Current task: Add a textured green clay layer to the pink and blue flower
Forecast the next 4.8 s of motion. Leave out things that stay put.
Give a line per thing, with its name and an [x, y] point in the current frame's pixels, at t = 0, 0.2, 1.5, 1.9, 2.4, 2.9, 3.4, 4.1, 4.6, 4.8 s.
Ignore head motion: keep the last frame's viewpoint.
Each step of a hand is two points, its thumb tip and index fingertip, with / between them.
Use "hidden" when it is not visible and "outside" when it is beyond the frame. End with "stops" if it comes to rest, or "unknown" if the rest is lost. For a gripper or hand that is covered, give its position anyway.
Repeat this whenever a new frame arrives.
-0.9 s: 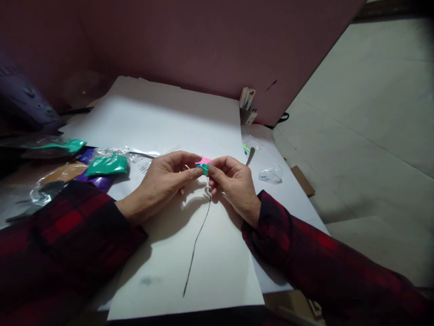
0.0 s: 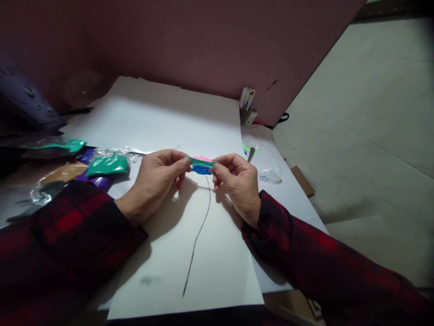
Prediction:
small green clay piece: [202, 164] [202, 161] [203, 161] [204, 169] [204, 170] [201, 164] [205, 173] [204, 171] [204, 164] [205, 170]
left hand: [196, 160]/[192, 167] [195, 158]/[193, 160] [194, 157]/[191, 165] [206, 168]/[205, 167] [204, 170]/[202, 176] [192, 158]/[191, 166] [206, 170]/[207, 169] [206, 171]/[202, 178] [198, 161]/[197, 162] [207, 170]/[205, 171]
right hand: [212, 163]/[216, 164] [214, 161]/[216, 162] [214, 162]/[219, 162] [209, 165]/[208, 167] [202, 174]/[204, 172] [213, 166]/[217, 166] [204, 169]/[209, 169] [201, 173]/[206, 173] [212, 163]/[215, 163] [207, 168]/[208, 169]

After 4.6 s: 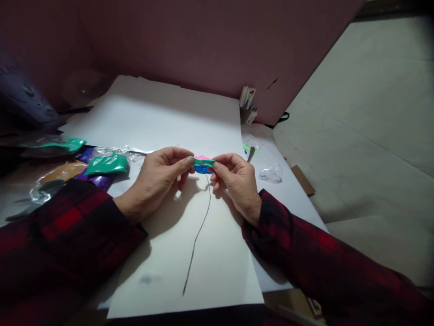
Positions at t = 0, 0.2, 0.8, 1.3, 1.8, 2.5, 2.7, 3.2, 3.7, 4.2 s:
small green clay piece: [203, 163] [205, 169] [203, 168] [203, 162] [205, 173] [200, 163] [204, 165] [204, 169] [204, 171] [202, 168]
left hand: [198, 159]/[196, 161] [207, 169]/[205, 170] [207, 169]/[202, 176] [198, 158]/[196, 161] [205, 172]/[202, 176] [196, 156]/[190, 166] [201, 161]/[196, 167] [206, 171]/[204, 173] [204, 173]/[202, 174] [204, 169]/[200, 169]
right hand: [212, 162]/[215, 162] [207, 166]/[208, 167] [203, 171]/[205, 171] [212, 161]/[215, 162] [205, 169]/[204, 171] [211, 162]/[214, 163] [211, 161]/[213, 163] [206, 165]/[209, 167] [209, 164]/[205, 168] [206, 169]/[203, 167]

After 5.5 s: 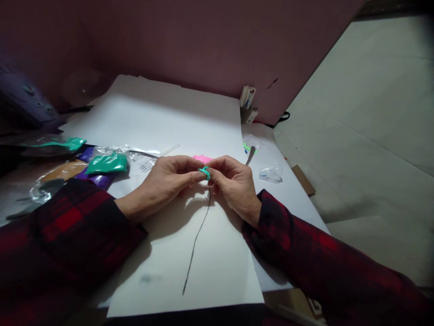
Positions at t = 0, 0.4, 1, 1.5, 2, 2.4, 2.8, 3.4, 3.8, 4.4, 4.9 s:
small green clay piece: [205, 172] [201, 169] [204, 166] [204, 163] [203, 167] [202, 168] [202, 159] [204, 171] stops
left hand: [208, 173]/[208, 170] [204, 172]/[203, 173] [207, 169]/[203, 176] [199, 159]/[198, 164] [207, 168]/[201, 174] [206, 170]/[203, 178] [195, 155]/[192, 162] [205, 168]/[202, 176] [205, 169]/[199, 176] [209, 171]/[207, 168] [206, 171]/[202, 174]
right hand: [205, 169]/[207, 170] [204, 171]/[205, 168] [205, 170]/[208, 171] [211, 161]/[216, 164] [201, 172]/[208, 170] [203, 172]/[207, 173] [213, 163]/[219, 163] [208, 166]/[205, 166] [203, 169]/[206, 171] [208, 165]/[211, 166] [204, 169]/[206, 170]

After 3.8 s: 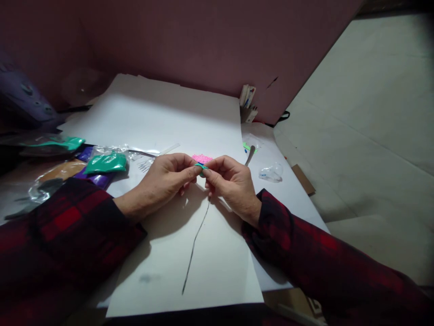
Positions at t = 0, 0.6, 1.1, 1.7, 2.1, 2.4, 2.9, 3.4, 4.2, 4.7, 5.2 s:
left hand: [205, 168]/[199, 175] [208, 170]/[207, 168] [205, 170]/[201, 173] [198, 159]/[194, 166] [207, 171]/[207, 168] [205, 169]/[202, 174] [202, 163]/[196, 171] [208, 171]/[206, 170] [206, 170]/[204, 175] [205, 172]/[203, 173] [205, 171]/[203, 171]
right hand: [203, 169]/[206, 170] [208, 164]/[211, 165] [203, 168]/[205, 169] [211, 162]/[215, 164] [205, 166]/[211, 168] [206, 165]/[207, 169] [209, 163]/[215, 165] [205, 166]/[211, 168] [204, 169]/[209, 170] [203, 169]/[207, 168] [201, 174]/[206, 168]

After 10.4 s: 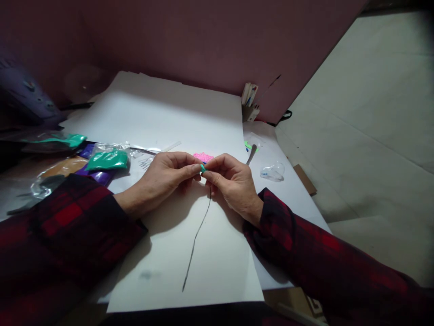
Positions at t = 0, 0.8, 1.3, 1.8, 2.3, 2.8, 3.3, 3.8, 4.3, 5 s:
left hand: [205, 166]/[204, 173] [207, 169]/[202, 175] [205, 168]/[202, 181] [207, 173]/[206, 177] [209, 167]/[200, 179] [210, 166]/[202, 176] [207, 166]/[202, 176] [208, 167]/[200, 177] [210, 169]/[203, 180] [208, 171]/[202, 188]
right hand: [202, 171]/[208, 171] [203, 172]/[204, 166] [204, 171]/[203, 168] [207, 168]/[206, 167] [207, 168]/[202, 166] [205, 171]/[203, 167] [205, 174]/[206, 164] [205, 172]/[204, 168] [208, 172]/[204, 163] [203, 174]/[205, 174]

